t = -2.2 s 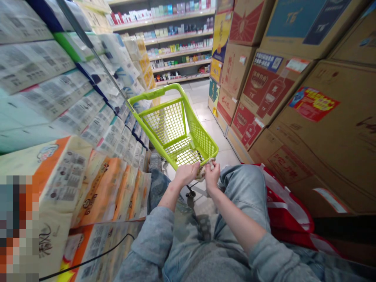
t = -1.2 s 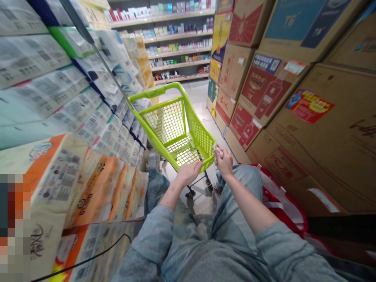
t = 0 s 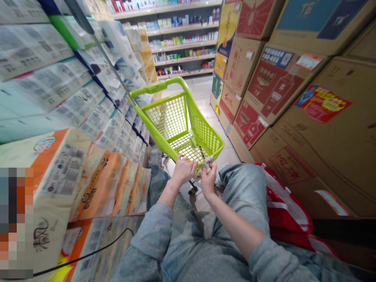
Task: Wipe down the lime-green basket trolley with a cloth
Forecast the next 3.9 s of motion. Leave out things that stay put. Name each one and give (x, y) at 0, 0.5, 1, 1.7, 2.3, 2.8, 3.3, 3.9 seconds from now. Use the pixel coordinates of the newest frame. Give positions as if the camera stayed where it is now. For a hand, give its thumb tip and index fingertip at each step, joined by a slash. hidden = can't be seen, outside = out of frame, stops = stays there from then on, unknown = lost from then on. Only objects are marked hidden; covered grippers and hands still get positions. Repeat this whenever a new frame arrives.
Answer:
grey-white cloth: (207, 164) (214, 161) (202, 172) (209, 170) (208, 168) (195, 182) (198, 179) (197, 167)
left hand: (197, 163)/(193, 170) (196, 162)/(193, 170) (196, 162)/(193, 170) (196, 163)/(192, 172) (196, 163)/(193, 171) (196, 163)/(194, 171) (194, 159)/(199, 167) (192, 158)/(190, 145)
right hand: (206, 165)/(208, 165) (216, 158)/(218, 158) (200, 171)/(202, 171) (212, 167)/(212, 165) (211, 165)/(213, 163) (198, 173)/(200, 172) (199, 174)/(201, 173) (198, 169)/(194, 161)

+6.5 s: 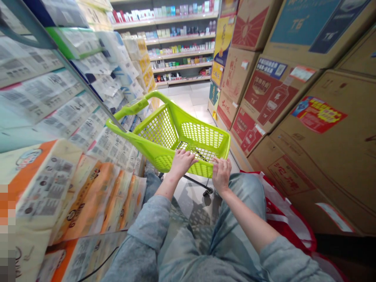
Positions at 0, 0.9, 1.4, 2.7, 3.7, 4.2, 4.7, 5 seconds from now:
lime-green basket trolley: (173, 141) (166, 144) (165, 142) (165, 146) stops
grey-white cloth: (216, 163) (217, 161) (223, 154) (221, 158) (219, 164) (221, 157) (219, 152) (186, 159)
left hand: (198, 161)/(192, 160) (197, 160)/(195, 159) (188, 156)/(186, 157) (196, 155)/(193, 157) (195, 156)/(193, 157) (195, 155)/(194, 154) (172, 158)/(169, 159) (175, 158)/(173, 159)
right hand: (216, 164)/(214, 159) (223, 164)/(218, 157) (228, 156)/(225, 151) (221, 157)/(218, 156) (222, 161)/(219, 163) (224, 155)/(223, 154) (219, 154)/(219, 152) (187, 160)/(186, 159)

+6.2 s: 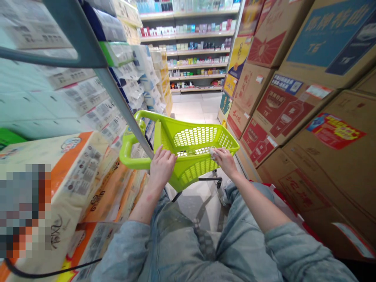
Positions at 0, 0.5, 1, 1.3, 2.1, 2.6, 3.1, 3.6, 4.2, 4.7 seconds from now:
lime-green basket trolley: (181, 149) (183, 148) (183, 149) (184, 149) (187, 146) stops
grey-white cloth: (214, 154) (189, 154) (213, 151) (215, 149) (185, 156) (219, 151) (197, 163) (197, 169) (206, 160) (210, 157)
left hand: (177, 158)/(177, 160) (179, 158)/(180, 160) (180, 161)/(182, 157) (173, 161)/(172, 155) (179, 157)/(171, 148) (180, 158)/(174, 148) (181, 157)/(175, 146) (181, 157)/(176, 145) stops
right hand: (214, 153)/(211, 150) (189, 158)/(184, 151) (213, 153)/(209, 148) (217, 149)/(212, 146) (189, 160)/(182, 154) (219, 147)/(220, 147) (198, 164)/(196, 161) (198, 171)/(195, 168) (207, 155)/(205, 154) (212, 150)/(212, 149)

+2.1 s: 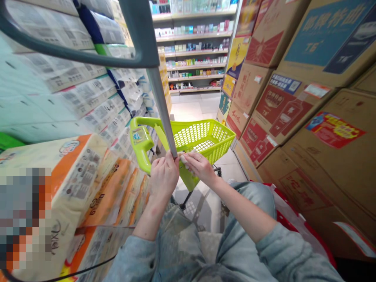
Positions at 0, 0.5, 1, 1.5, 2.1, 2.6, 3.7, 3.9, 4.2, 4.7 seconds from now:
grey-white cloth: (184, 158) (219, 152) (197, 165) (197, 170) (206, 161) (210, 158) (192, 176) (193, 187) (196, 169) (191, 187)
left hand: (179, 159)/(171, 150) (180, 160)/(173, 150) (181, 158)/(174, 148) (181, 158)/(175, 147) (183, 158)/(176, 146) (184, 158)/(177, 147) (180, 161)/(175, 161) (182, 162)/(177, 161) (184, 163)/(180, 158) (186, 163)/(183, 155)
right hand: (188, 162)/(181, 156) (219, 147)/(220, 148) (198, 166)/(196, 162) (198, 172)/(195, 169) (207, 156)/(205, 155) (211, 151)/(211, 150) (193, 176)/(193, 173) (192, 185)/(193, 183) (196, 172)/(196, 169) (193, 180)/(194, 178)

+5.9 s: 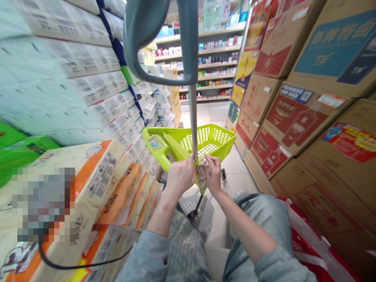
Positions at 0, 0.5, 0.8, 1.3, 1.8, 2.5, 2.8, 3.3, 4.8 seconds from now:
grey-white cloth: (201, 172) (201, 165) (196, 169) (187, 154) (182, 144) (178, 136) (186, 157) (186, 145) (193, 157)
left hand: (194, 167)/(192, 154) (190, 163)/(190, 152) (178, 158)/(177, 168) (178, 159)/(177, 170) (177, 160)/(176, 170) (176, 160)/(175, 170) (175, 160)/(176, 170) (181, 157)/(180, 167) (165, 148)/(171, 137)
right hand: (206, 163)/(205, 153) (203, 158)/(196, 155) (197, 163)/(193, 158) (190, 151)/(190, 145) (181, 135)/(184, 134) (179, 124)/(181, 129) (186, 154)/(188, 153) (189, 138)/(191, 138) (190, 171)/(187, 157)

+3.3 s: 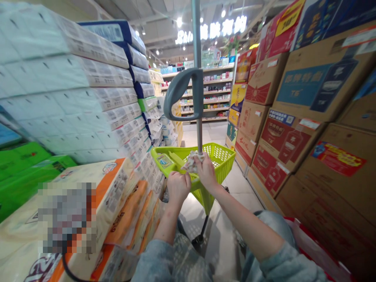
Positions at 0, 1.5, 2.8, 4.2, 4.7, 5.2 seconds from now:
lime-green basket trolley: (196, 168) (196, 166) (195, 158) (207, 163) (208, 162) (212, 164)
grey-white cloth: (193, 162) (199, 172) (210, 165) (234, 169) (219, 168) (216, 167)
left hand: (188, 173)/(187, 182) (174, 165)/(179, 156) (193, 164)/(194, 165) (207, 171)/(203, 161) (200, 165)/(198, 159) (207, 169)/(204, 162)
right hand: (195, 156)/(196, 156) (196, 186)/(193, 173) (207, 172)/(205, 163) (234, 173)/(229, 166) (215, 174)/(213, 161) (215, 170)/(213, 162)

